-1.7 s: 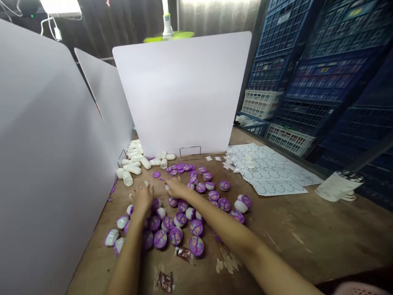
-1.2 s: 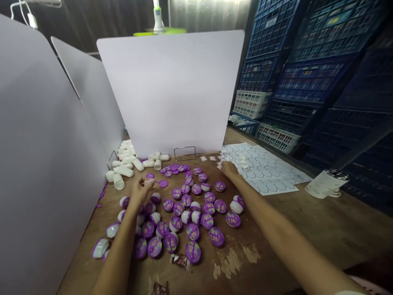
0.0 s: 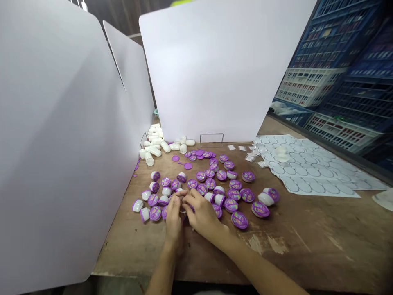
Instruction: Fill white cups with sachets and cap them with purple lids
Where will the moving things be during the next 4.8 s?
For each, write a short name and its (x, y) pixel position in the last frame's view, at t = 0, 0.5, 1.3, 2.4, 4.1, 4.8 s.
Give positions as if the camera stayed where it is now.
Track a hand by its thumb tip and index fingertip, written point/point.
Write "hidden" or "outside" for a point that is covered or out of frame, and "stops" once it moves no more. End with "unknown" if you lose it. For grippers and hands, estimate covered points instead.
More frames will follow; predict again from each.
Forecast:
small white cup: (182, 202) (166, 200) (187, 192) (189, 190) hidden hidden
small white cup: hidden hidden hidden hidden (172, 158) (187, 192)
dark red sachet: (184, 206) (169, 201) hidden hidden hidden hidden
small white sachet: hidden hidden hidden hidden (252, 149) (189, 191)
purple lid: hidden (204, 153) (187, 188) (191, 188) hidden hidden
left hand: (179, 196)/(185, 193) (171, 191)/(169, 190) (186, 187)/(186, 181) (190, 189)/(186, 186) (173, 152)/(169, 152) (181, 188)/(192, 194)
right hand: (186, 204)/(181, 206) (204, 154)/(202, 153) (191, 197)/(183, 182) (192, 194)/(185, 183) (247, 151)/(247, 153) (192, 195)/(187, 198)

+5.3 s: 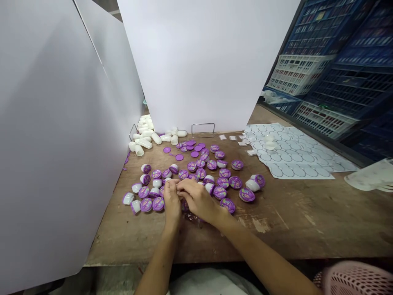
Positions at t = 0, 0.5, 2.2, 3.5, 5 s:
small white cup: (174, 185) (169, 190) (180, 182) (185, 179) hidden
purple lid: hidden hidden (181, 180) (189, 177) hidden
left hand: (173, 180)/(179, 183) (174, 191)/(170, 184) (172, 172)/(182, 173) (188, 179)/(182, 170) (206, 225)/(200, 194)
right hand: (183, 190)/(174, 193) (193, 215)/(188, 217) (183, 175)/(178, 172) (185, 183)/(182, 170) unknown

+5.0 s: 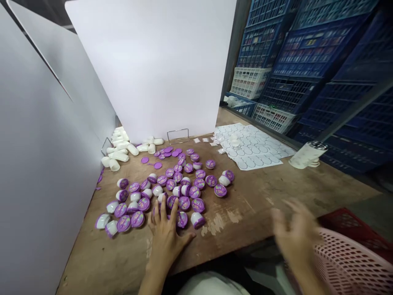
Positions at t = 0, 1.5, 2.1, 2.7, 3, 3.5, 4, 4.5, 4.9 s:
pink plastic basket: (350, 264) (147, 150) (144, 151) stops
handful of purple-lidded cups: hidden hidden hidden (165, 201) (163, 199) (164, 197) (146, 155) (139, 168) (139, 168)
handful of purple-lidded cups: hidden hidden hidden (192, 198) (190, 193) (194, 193) (164, 159) (154, 163) (154, 163)
bunch of purple-lidded cups: hidden hidden hidden hidden hidden hidden hidden (133, 206) (143, 209)
left hand: (188, 229)/(178, 199) (178, 174)/(176, 164) (170, 198)/(165, 180) (175, 215)/(173, 191) (171, 213)/(174, 193) (171, 205)/(175, 192) (149, 158)/(148, 151) (135, 199)/(125, 175) (145, 230)/(141, 198)

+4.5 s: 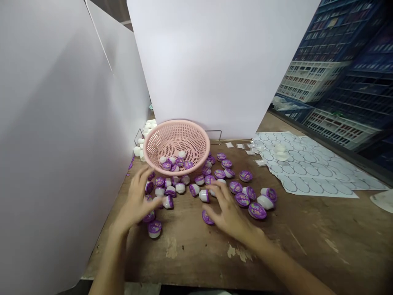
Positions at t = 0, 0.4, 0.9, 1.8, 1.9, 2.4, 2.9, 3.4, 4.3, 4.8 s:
bunch of purple-lidded cups: (161, 202) (167, 206) (179, 199) (192, 202) (186, 177) (176, 161) hidden hidden hidden hidden
bunch of purple-lidded cups: hidden hidden hidden hidden hidden (178, 188) (183, 194) (186, 194) (174, 194) (176, 195)
white cup with purple lid: hidden hidden hidden hidden hidden hidden hidden (207, 276) (181, 170) hidden
left hand: (164, 195)/(156, 168) (166, 226)/(166, 193) (183, 212)/(178, 196) (190, 201)/(183, 185) (186, 180)/(178, 165) (151, 172)/(147, 167) (182, 205)/(177, 187) (184, 202)/(183, 189) (178, 199)/(179, 190) (179, 205)/(182, 197)
right hand: (206, 200)/(204, 186) (186, 207)/(183, 186) (192, 198)/(185, 187) (197, 184)/(197, 179) (193, 164)/(192, 160) (208, 155)/(208, 151) (194, 200)/(188, 183) (193, 199)/(186, 186) (183, 184)/(176, 180) unknown

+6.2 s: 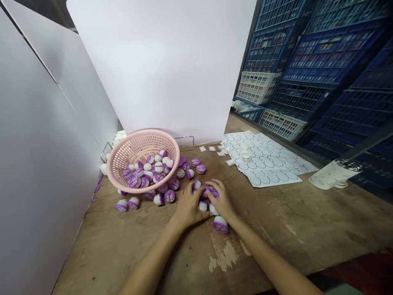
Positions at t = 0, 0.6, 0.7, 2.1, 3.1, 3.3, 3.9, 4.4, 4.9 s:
bunch of purple-lidded cups: (206, 197) (198, 184) (187, 171) hidden hidden hidden hidden hidden hidden
bunch of purple-lidded cups: hidden hidden hidden (179, 193) (182, 195) (162, 161) hidden hidden hidden
bunch of purple-lidded cups: hidden hidden hidden hidden hidden hidden hidden (156, 202) (165, 199)
left hand: (209, 216)/(205, 188) (193, 189)/(196, 172) (182, 179)/(185, 162) (178, 202)/(172, 185) (180, 207)/(178, 191) (161, 172)/(157, 161) (124, 215)/(107, 198) (143, 208)/(141, 198) (162, 210)/(157, 191)
right hand: (207, 190)/(205, 183) (200, 170)/(200, 166) (188, 161)/(188, 156) (186, 193)/(178, 184) (186, 199)/(179, 191) (165, 167)/(161, 157) (207, 203)/(212, 186) (170, 200)/(170, 189) (170, 204)/(165, 184)

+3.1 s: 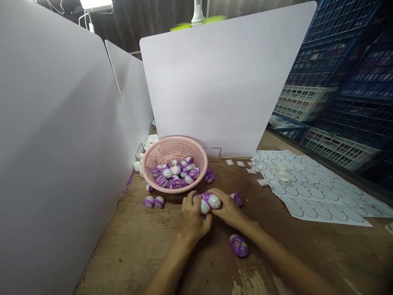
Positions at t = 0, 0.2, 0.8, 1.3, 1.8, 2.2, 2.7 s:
bunch of purple-lidded cups: (208, 202) (193, 165) hidden hidden hidden hidden hidden
bunch of purple-lidded cups: hidden hidden hidden (180, 204) (189, 204) (195, 209) (191, 193)
left hand: (205, 214)/(204, 198) (191, 176)/(188, 164) (151, 208)/(139, 190) (168, 207)/(166, 197) (185, 213)/(182, 194) (191, 220)/(190, 197) (189, 201)/(191, 183)
right hand: (213, 208)/(206, 198) (195, 172)/(192, 162) (234, 219)/(240, 202) (194, 206)/(194, 195) (193, 210)/(190, 189) (202, 223)/(196, 203) (198, 197)/(192, 189)

